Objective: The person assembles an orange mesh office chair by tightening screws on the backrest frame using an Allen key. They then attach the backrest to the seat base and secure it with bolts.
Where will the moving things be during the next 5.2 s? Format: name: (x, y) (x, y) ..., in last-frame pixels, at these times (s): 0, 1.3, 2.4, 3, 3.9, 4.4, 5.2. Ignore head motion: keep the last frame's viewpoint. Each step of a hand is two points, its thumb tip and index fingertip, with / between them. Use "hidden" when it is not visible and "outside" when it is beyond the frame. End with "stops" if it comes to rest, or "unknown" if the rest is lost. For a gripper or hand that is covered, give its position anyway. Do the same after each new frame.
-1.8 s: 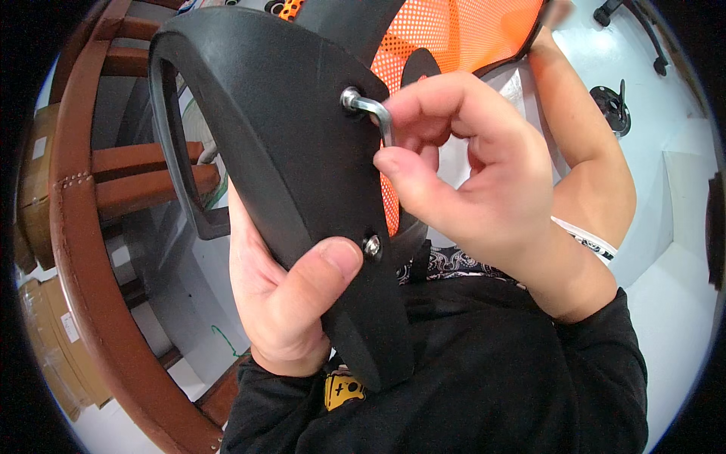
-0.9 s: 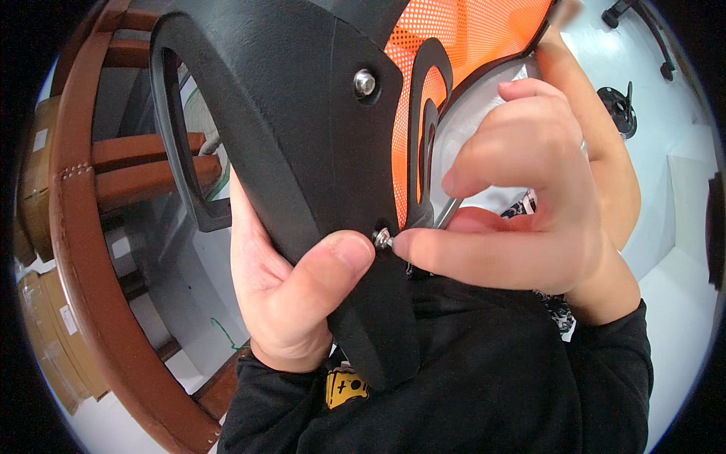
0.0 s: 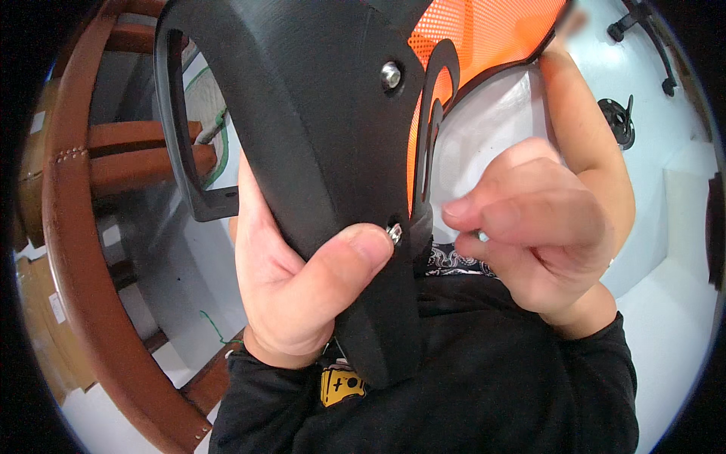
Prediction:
orange mesh chair backrest with black frame: (335, 113) (319, 85) (324, 91) (335, 109) (331, 117) stops
silver Allen key: (482, 236) (423, 317) (459, 221) (411, 249) (442, 264) (461, 273) (458, 290)
left hand: (369, 220)/(319, 107) (396, 238)/(324, 91) (396, 255)/(330, 99) (368, 240)/(305, 117) (372, 248)/(306, 114) (366, 250)/(306, 121) (359, 241)/(298, 118)
right hand: (453, 248)/(468, 242) (435, 317)/(405, 329) (450, 224)/(467, 183) (410, 276)/(416, 247) (445, 235)/(443, 230) (406, 246)/(398, 229) (412, 249)/(395, 228)

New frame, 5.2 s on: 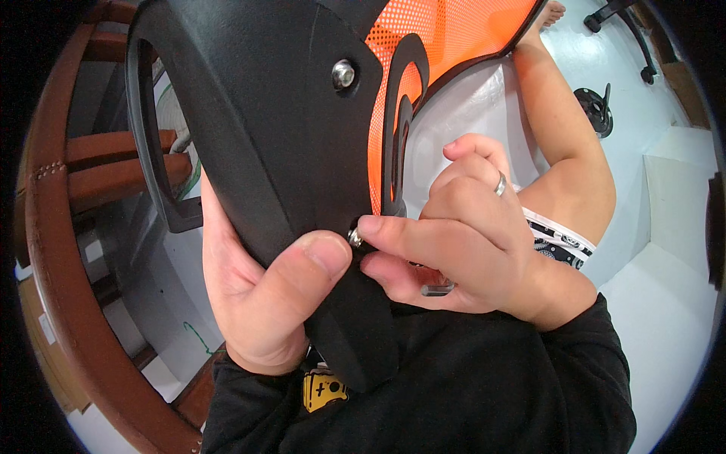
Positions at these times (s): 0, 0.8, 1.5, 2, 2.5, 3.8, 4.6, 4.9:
orange mesh chair backrest with black frame: (295, 113) (295, 116) (246, 121) (280, 89) (291, 86) (277, 80) stops
silver Allen key: (438, 289) (424, 216) (335, 150) (389, 326) (387, 313) (375, 304) (410, 240) (412, 219)
silver screw: (355, 237) (359, 241) (283, 258) (371, 240) (377, 238) (372, 225) (369, 234) (368, 236)
left hand: (328, 246)/(261, 119) (338, 251)/(266, 117) (228, 266)/(205, 166) (342, 256)/(271, 99) (343, 254)/(271, 103) (329, 232)/(274, 96) (307, 233)/(273, 104) (298, 228)/(268, 108)
right hand: (387, 250)/(367, 229) (413, 252)/(409, 179) (375, 203)/(339, 180) (418, 282)/(398, 285) (414, 263)/(407, 284) (402, 259)/(392, 272) (392, 277)/(378, 199) (386, 280)/(421, 170)

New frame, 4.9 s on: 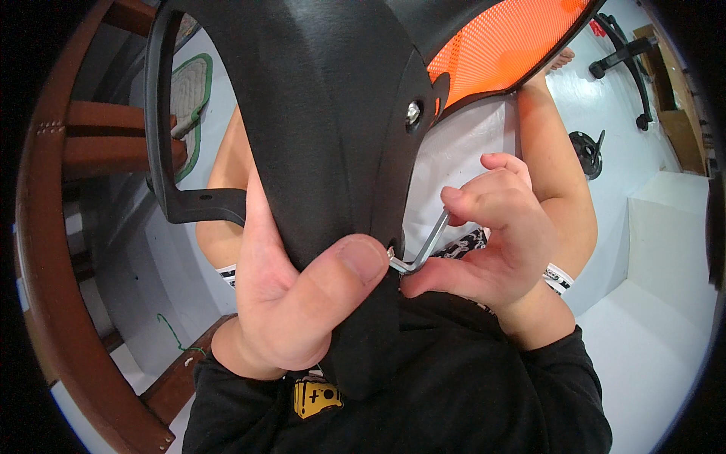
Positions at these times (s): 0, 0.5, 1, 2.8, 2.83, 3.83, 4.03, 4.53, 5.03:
silver Allen key: (429, 244) (397, 265) (392, 262) (414, 311) (412, 311) (395, 305) (394, 309) (395, 307) (398, 304)
left hand: (359, 245)/(315, 129) (357, 253)/(317, 129) (352, 247)/(314, 125) (363, 247)/(323, 124) (363, 247)/(323, 123) (379, 242)/(327, 122) (379, 242)/(326, 122) (370, 243)/(326, 123) (373, 251)/(328, 125)
right hand: (398, 293)/(443, 206) (385, 286)/(417, 261) (384, 273)/(404, 267) (408, 279)/(410, 267) (408, 281)/(410, 267) (440, 285)/(419, 256) (439, 278)/(420, 254) (408, 291)/(420, 264) (397, 284)/(429, 267)

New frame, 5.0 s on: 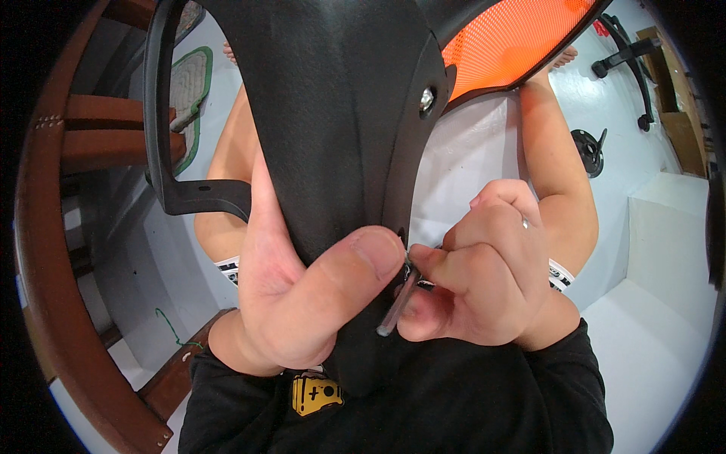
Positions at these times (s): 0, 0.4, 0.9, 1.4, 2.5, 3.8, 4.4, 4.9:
orange mesh chair backrest with black frame: (352, 102) (345, 102) (351, 109) (353, 105) (361, 113) stops
silver Allen key: (400, 300) (426, 253) (434, 258) (430, 246) (410, 266) (407, 317) (398, 322) (402, 321)
left hand: (377, 244)/(329, 115) (368, 243)/(323, 116) (383, 246)/(327, 115) (383, 243)/(323, 111) (381, 245)/(329, 123) (382, 248)/(324, 117) (388, 258)/(323, 119) (385, 248)/(334, 117)
right hand: (400, 279)/(433, 261) (405, 269)/(427, 257) (427, 264)/(426, 289) (405, 264)/(448, 231) (426, 285)/(412, 284) (410, 293)/(415, 306) (433, 275)/(412, 311) (427, 294)/(408, 290)

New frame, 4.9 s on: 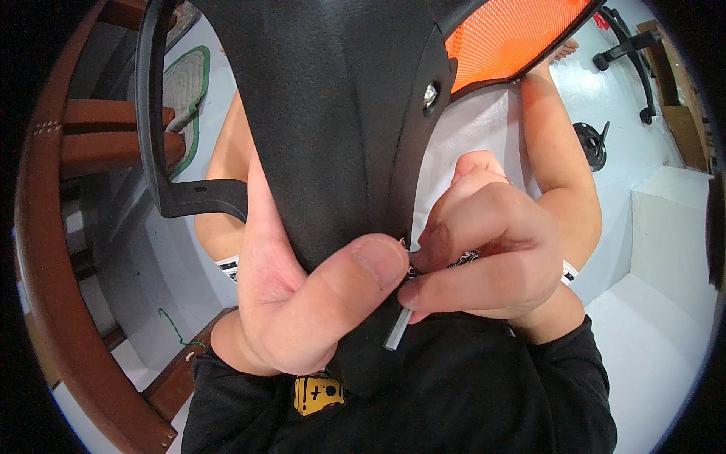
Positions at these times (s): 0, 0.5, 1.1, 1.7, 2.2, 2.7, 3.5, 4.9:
orange mesh chair backrest with black frame: (352, 102) (349, 98) (362, 100) (368, 98) (366, 99) (372, 102) (367, 98) (378, 103)
silver Allen key: (402, 321) (392, 308) (447, 247) (443, 230) (416, 253) (449, 231) (450, 297) (455, 235)
silver screw: (403, 242) (408, 242) (416, 242) (406, 234) (405, 238) (423, 230) (414, 232) (424, 233)
left hand: (381, 247)/(329, 108) (381, 217)/(327, 111) (400, 250)/(336, 112) (395, 225)/(331, 101) (387, 233)/(326, 110) (406, 213)/(333, 114) (398, 205)/(340, 106) (400, 202)/(350, 114)
right hand: (428, 293)/(408, 289) (402, 298)/(409, 291) (448, 232)/(455, 173) (421, 254)/(448, 195) (404, 273)/(422, 255) (433, 237)/(435, 220) (427, 283)/(434, 260) (472, 210)/(485, 153)

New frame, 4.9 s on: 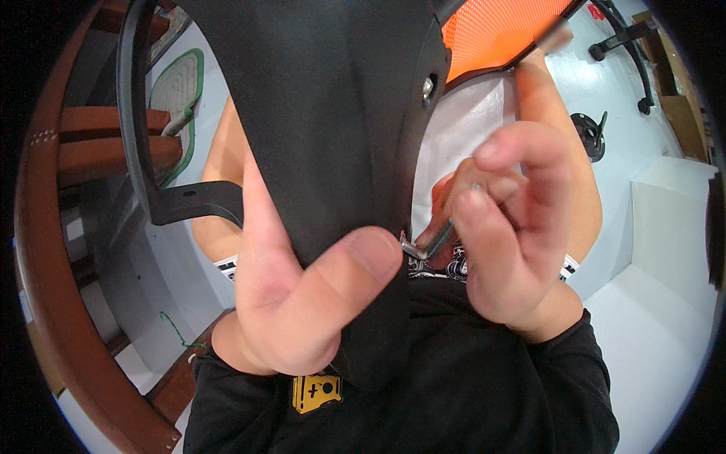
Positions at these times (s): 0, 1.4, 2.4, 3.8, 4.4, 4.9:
orange mesh chair backrest with black frame: (346, 96) (358, 103) (353, 104) (353, 113) (350, 112) (317, 112)
silver Allen key: (438, 239) (455, 244) (406, 273) (405, 306) (424, 293) (426, 231)
silver screw: (403, 238) (412, 239) (407, 233) (407, 242) (408, 246) (383, 244)
left hand: (365, 208)/(323, 110) (378, 224)/(317, 117) (380, 248)/(316, 109) (371, 230)/(317, 115) (345, 239)/(314, 105) (272, 211)/(284, 109)
right hand: (457, 210)/(471, 146) (409, 263)/(436, 238) (417, 251)/(426, 247) (417, 289)/(428, 287) (419, 282)/(431, 273) (418, 254)/(437, 178)

